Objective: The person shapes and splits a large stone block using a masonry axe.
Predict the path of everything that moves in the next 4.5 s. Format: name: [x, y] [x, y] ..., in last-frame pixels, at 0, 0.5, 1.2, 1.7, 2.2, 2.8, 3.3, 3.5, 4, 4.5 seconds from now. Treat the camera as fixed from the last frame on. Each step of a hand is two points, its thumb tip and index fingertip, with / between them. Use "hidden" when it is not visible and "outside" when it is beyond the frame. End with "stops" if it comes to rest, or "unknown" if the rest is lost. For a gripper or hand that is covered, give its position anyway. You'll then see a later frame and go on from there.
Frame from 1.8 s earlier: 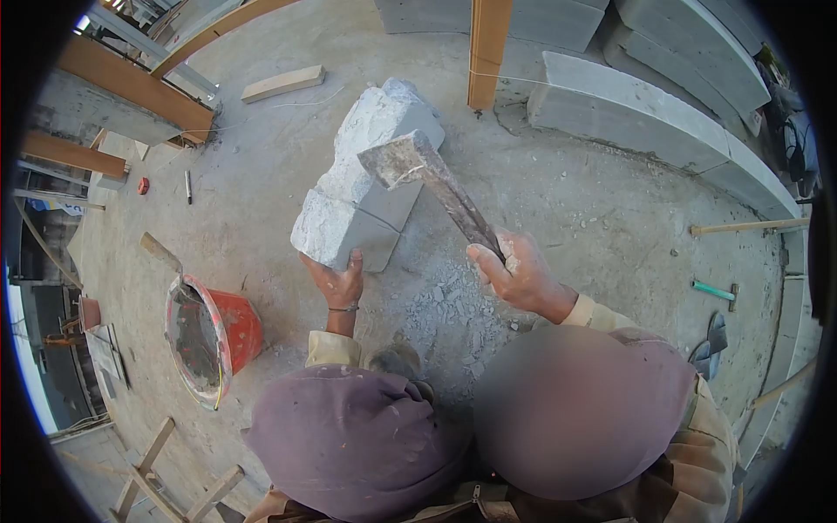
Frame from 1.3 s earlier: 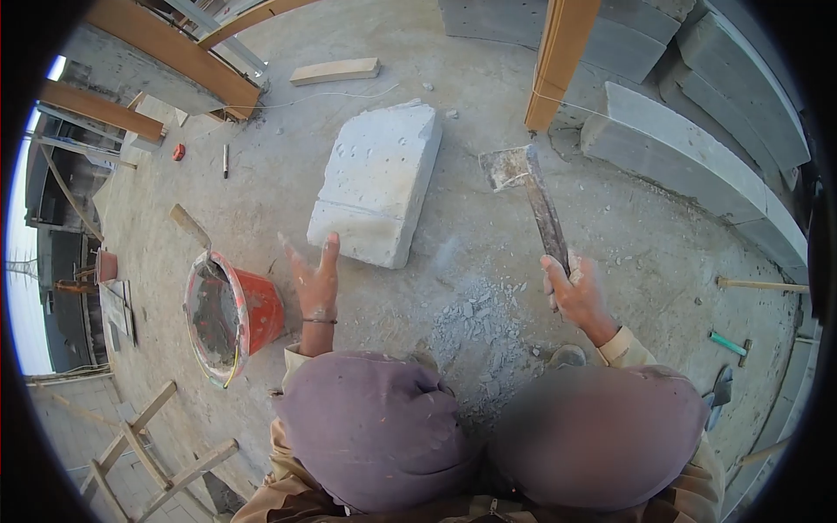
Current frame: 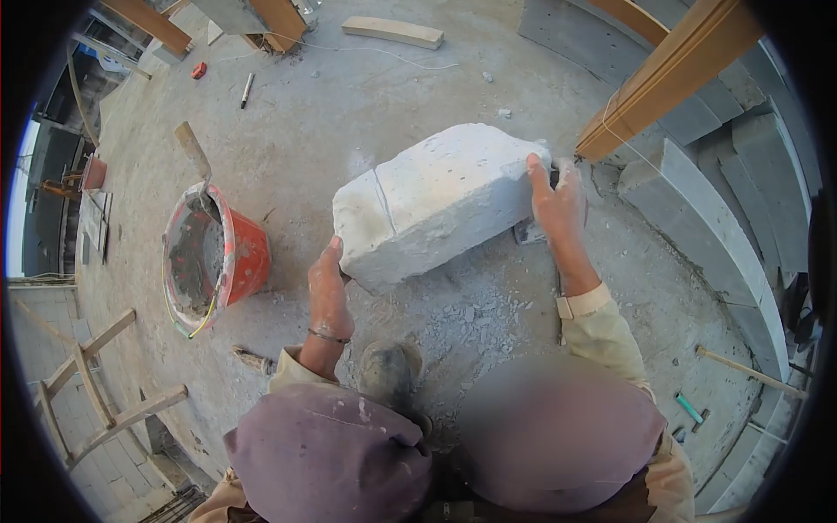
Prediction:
large pale stone block: [442, 203] [448, 215] [437, 201] [445, 212] [447, 212] [445, 216] [456, 207] [441, 223] [458, 202] [465, 195]
metal masonry axe: [534, 233] [534, 233] [562, 275] [449, 260] [436, 229] [487, 153] [458, 250] [555, 240] [482, 285] [486, 268]
left hand: [335, 239]/[351, 236] [387, 275]/[330, 216] [415, 265]/[343, 209] [426, 277]/[351, 230] [429, 276]/[354, 231] [430, 277]/[354, 231] [431, 277]/[355, 229] [428, 278]/[354, 234] [429, 276]/[354, 229] [425, 278]/[348, 234]
right hand: [525, 161]/[552, 161] [564, 268]/[597, 246] [580, 348]/[571, 340] [494, 329]/[508, 315] [481, 324]/[495, 315] [469, 301]/[490, 290] [501, 318]/[515, 308] [506, 348]/[521, 331] [515, 347]/[527, 336] [512, 337]/[524, 326]

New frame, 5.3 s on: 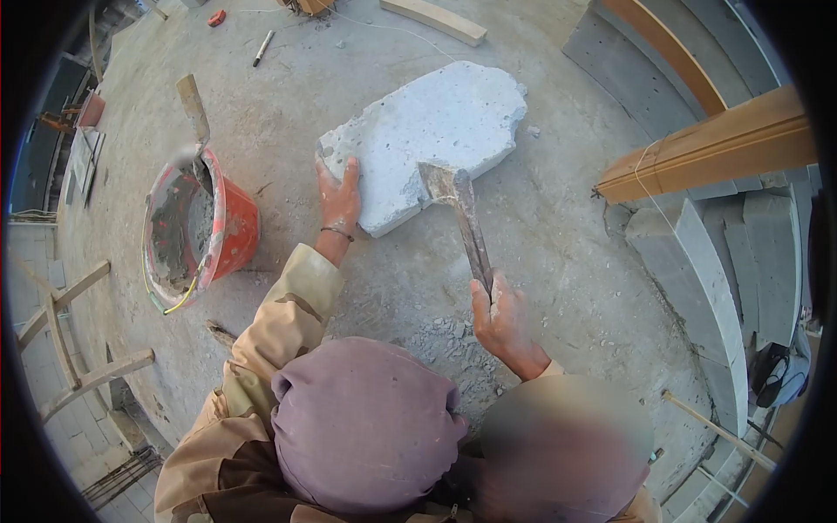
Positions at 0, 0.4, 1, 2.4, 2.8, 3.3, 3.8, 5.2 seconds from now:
large pale stone block: [429, 141] [416, 138] [406, 138] [411, 143] [416, 143] stops
metal masonry axe: [464, 212] [444, 205] [367, 93] [459, 164] [547, 120] [417, 117] [381, 120] hidden
right hand: [474, 287]/[483, 285] [454, 269]/[468, 268] [379, 148]/[397, 155] [459, 260]/[472, 258] [458, 228]/[460, 220] [426, 205]/[441, 208] [411, 186]/[427, 191] [444, 91]/[439, 128]

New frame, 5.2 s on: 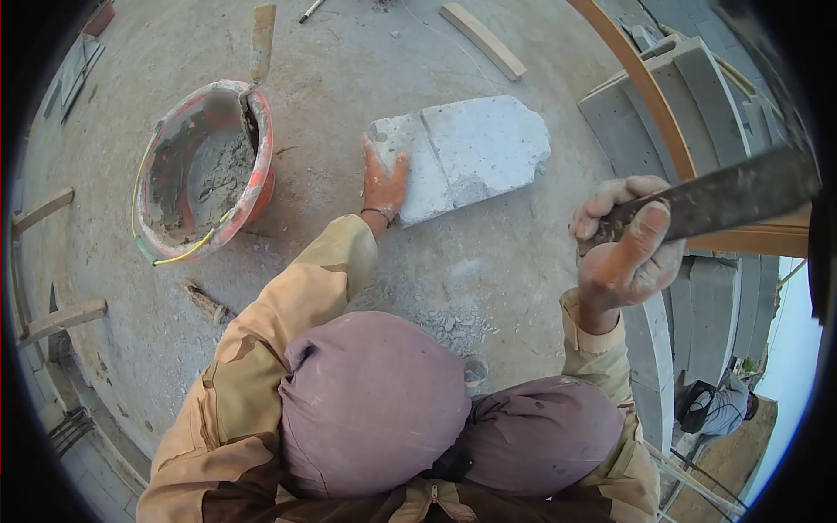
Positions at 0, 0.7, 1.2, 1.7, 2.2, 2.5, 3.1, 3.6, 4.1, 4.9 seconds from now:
metal masonry axe: [732, 194] [496, 204] [630, 199] [751, 233] [765, 240] [479, 125] [478, 122] [473, 195] [537, 174] [478, 273]
small grey stone block piece: hidden hidden hidden hidden hidden hidden hidden hidden [407, 172] [356, 196]
right hand: [612, 184]/[586, 193] [494, 276]/[494, 280] [536, 244]/[529, 237] [623, 176]/[607, 164] [715, 183]/[691, 150] [484, 204]/[486, 215] [481, 192]/[484, 207] [478, 269]/[481, 279] [508, 270]/[507, 271] [509, 326]/[513, 326]

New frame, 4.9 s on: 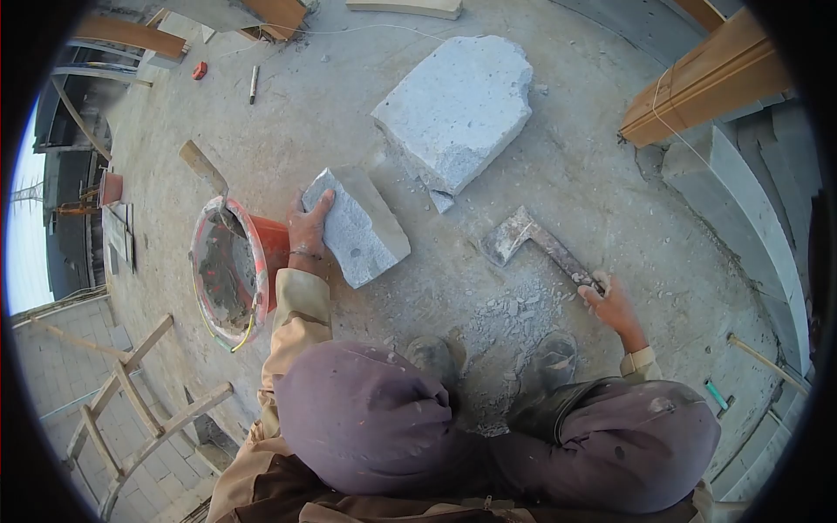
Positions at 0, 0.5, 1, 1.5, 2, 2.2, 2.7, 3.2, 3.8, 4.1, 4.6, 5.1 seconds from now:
large pale stone block: [456, 111] [456, 111] [456, 111] [415, 100] [351, 93] stops
metal masonry axe: [536, 235] [530, 245] [542, 232] [544, 234] [546, 235] [547, 236] [512, 247] [481, 267] [522, 175] [478, 235] [503, 187] [481, 254]
small grey stone block piece: [358, 228] [364, 273] [361, 283] [357, 278] [379, 262] [385, 236] [412, 264] stops
left hand: [332, 192]/[323, 185] [343, 284]/[306, 238] [325, 284]/[317, 278] [301, 275]/[309, 276] [388, 296]/[331, 234] [386, 273]/[341, 205] [412, 297]/[367, 224] [422, 288]/[363, 235] stops
right hand: [582, 288]/[589, 285] [544, 298]/[538, 305] [585, 270]/[597, 251] [424, 132]/[476, 129] [575, 285]/[596, 256] [583, 269]/[595, 241] [543, 298]/[554, 287] [522, 296]/[532, 287] [555, 274]/[563, 255] [524, 291]/[536, 280] [547, 302]/[560, 277] [537, 303]/[550, 283]

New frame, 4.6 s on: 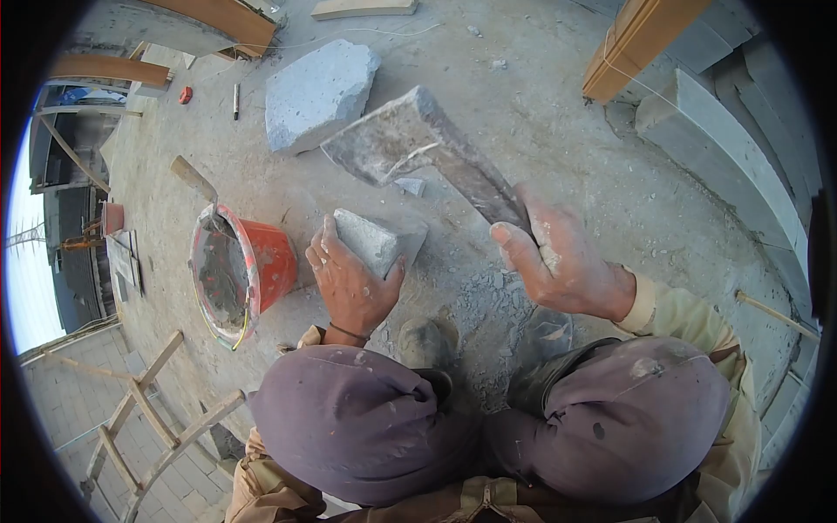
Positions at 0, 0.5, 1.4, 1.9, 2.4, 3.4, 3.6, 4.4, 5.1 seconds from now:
metal masonry axe: [442, 146] [440, 218] [439, 177] [445, 214] [444, 201] [425, 173] [432, 196] [448, 220] [451, 217]
left hand: [395, 261]/[329, 217] [394, 262]/[329, 217] [395, 261]/[336, 216] [394, 261]/[335, 216] [395, 263]/[333, 215] [397, 263]/[337, 213] [393, 262]/[337, 212] [394, 262]/[341, 210] [391, 266]/[346, 205]
right hand: [495, 247]/[510, 223] [496, 256]/[512, 238] [484, 248]/[499, 242] [487, 263]/[504, 258] [489, 251]/[505, 245] [472, 240]/[490, 235] [475, 239]/[491, 234] [474, 253]/[489, 247] [480, 261]/[490, 264]

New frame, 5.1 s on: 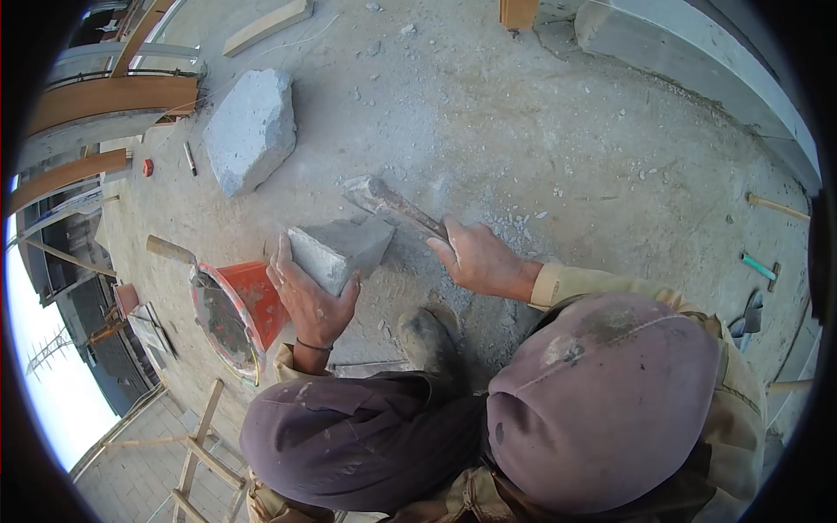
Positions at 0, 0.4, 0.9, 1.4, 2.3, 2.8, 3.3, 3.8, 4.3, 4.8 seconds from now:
metal masonry axe: [396, 207] [408, 211] [400, 214] [522, 186] stops
small grey stone block piece: [340, 251] [340, 251] [341, 252] [369, 220] outside outside outside outside outside outside
left hand: [351, 276]/[283, 236] [350, 275]/[284, 236] [348, 276]/[283, 236] [370, 274]/[357, 155] unknown
right hand: [435, 245]/[451, 242] [442, 250]/[459, 245] [442, 246]/[458, 242] [565, 222]/[577, 133] unknown

